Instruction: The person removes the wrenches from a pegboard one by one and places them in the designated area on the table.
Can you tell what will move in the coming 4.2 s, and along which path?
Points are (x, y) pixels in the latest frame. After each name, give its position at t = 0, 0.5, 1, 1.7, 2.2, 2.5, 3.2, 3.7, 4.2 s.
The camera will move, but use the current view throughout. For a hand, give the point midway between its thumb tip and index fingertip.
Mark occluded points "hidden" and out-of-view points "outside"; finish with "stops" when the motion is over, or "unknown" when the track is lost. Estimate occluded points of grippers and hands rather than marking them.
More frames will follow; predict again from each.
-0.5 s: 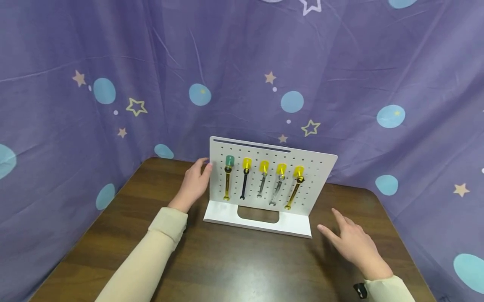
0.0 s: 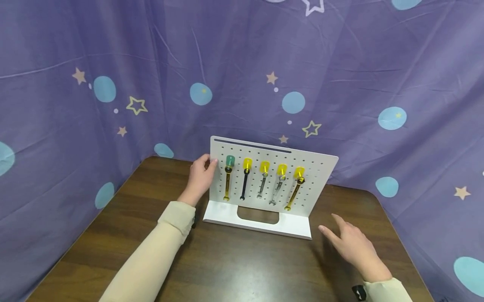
large gold combination wrench: (295, 194) (295, 194) (295, 194) (295, 194) (294, 197) (296, 202) (297, 206) (299, 205) (305, 207)
right hand: (321, 220) (312, 210) (302, 205) (292, 193) (290, 195) (291, 198) (292, 200) (294, 200) (299, 201)

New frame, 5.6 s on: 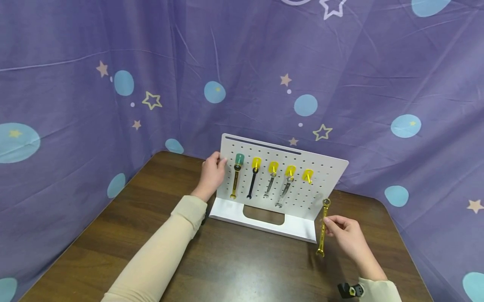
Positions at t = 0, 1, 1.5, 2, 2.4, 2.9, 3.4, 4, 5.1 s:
large gold combination wrench: (324, 227) (327, 241) (329, 246) (328, 250) (325, 252) stops
right hand: (319, 219) (321, 233) (322, 238) (322, 242) (321, 246) (322, 249) (322, 240) (320, 229) (307, 216)

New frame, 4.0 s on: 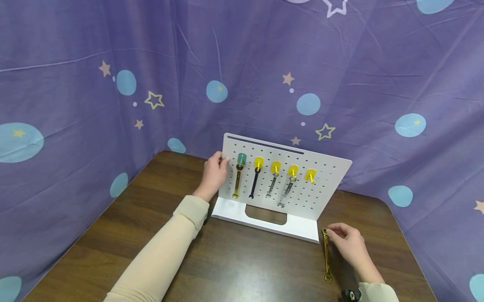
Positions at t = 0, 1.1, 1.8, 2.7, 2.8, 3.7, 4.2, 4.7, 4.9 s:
right hand: (322, 229) (309, 216) (301, 213) (292, 203) (290, 203) (284, 194) stops

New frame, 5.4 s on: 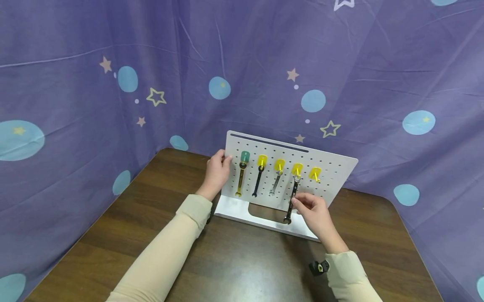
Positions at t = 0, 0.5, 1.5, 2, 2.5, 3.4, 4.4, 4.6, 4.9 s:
large silver combination wrench: (292, 200) (293, 204) (294, 206) (294, 205) (294, 205) (295, 206) (301, 211) (303, 213) (305, 215)
right hand: (287, 200) (287, 202) (288, 203) (288, 202) (289, 201) (289, 203) (295, 209) (297, 210) (299, 213)

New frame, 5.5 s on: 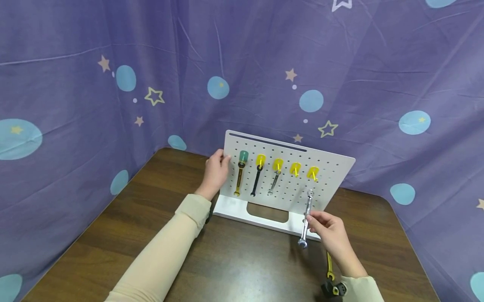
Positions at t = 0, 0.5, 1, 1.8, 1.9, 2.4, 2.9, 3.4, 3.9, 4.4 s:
large silver combination wrench: (307, 218) (311, 221) (314, 225) (320, 229) (320, 229) (324, 232) (328, 236) (332, 239) (336, 243) (338, 245)
right hand: (301, 217) (304, 219) (309, 222) (313, 226) (314, 226) (318, 228) (323, 232) (326, 235) (330, 239) (332, 240)

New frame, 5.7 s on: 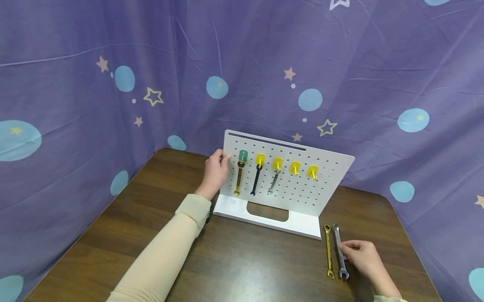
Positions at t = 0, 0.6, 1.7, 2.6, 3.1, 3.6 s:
right hand: (334, 247) (335, 250) (330, 233) (314, 223) (305, 216) (294, 208)

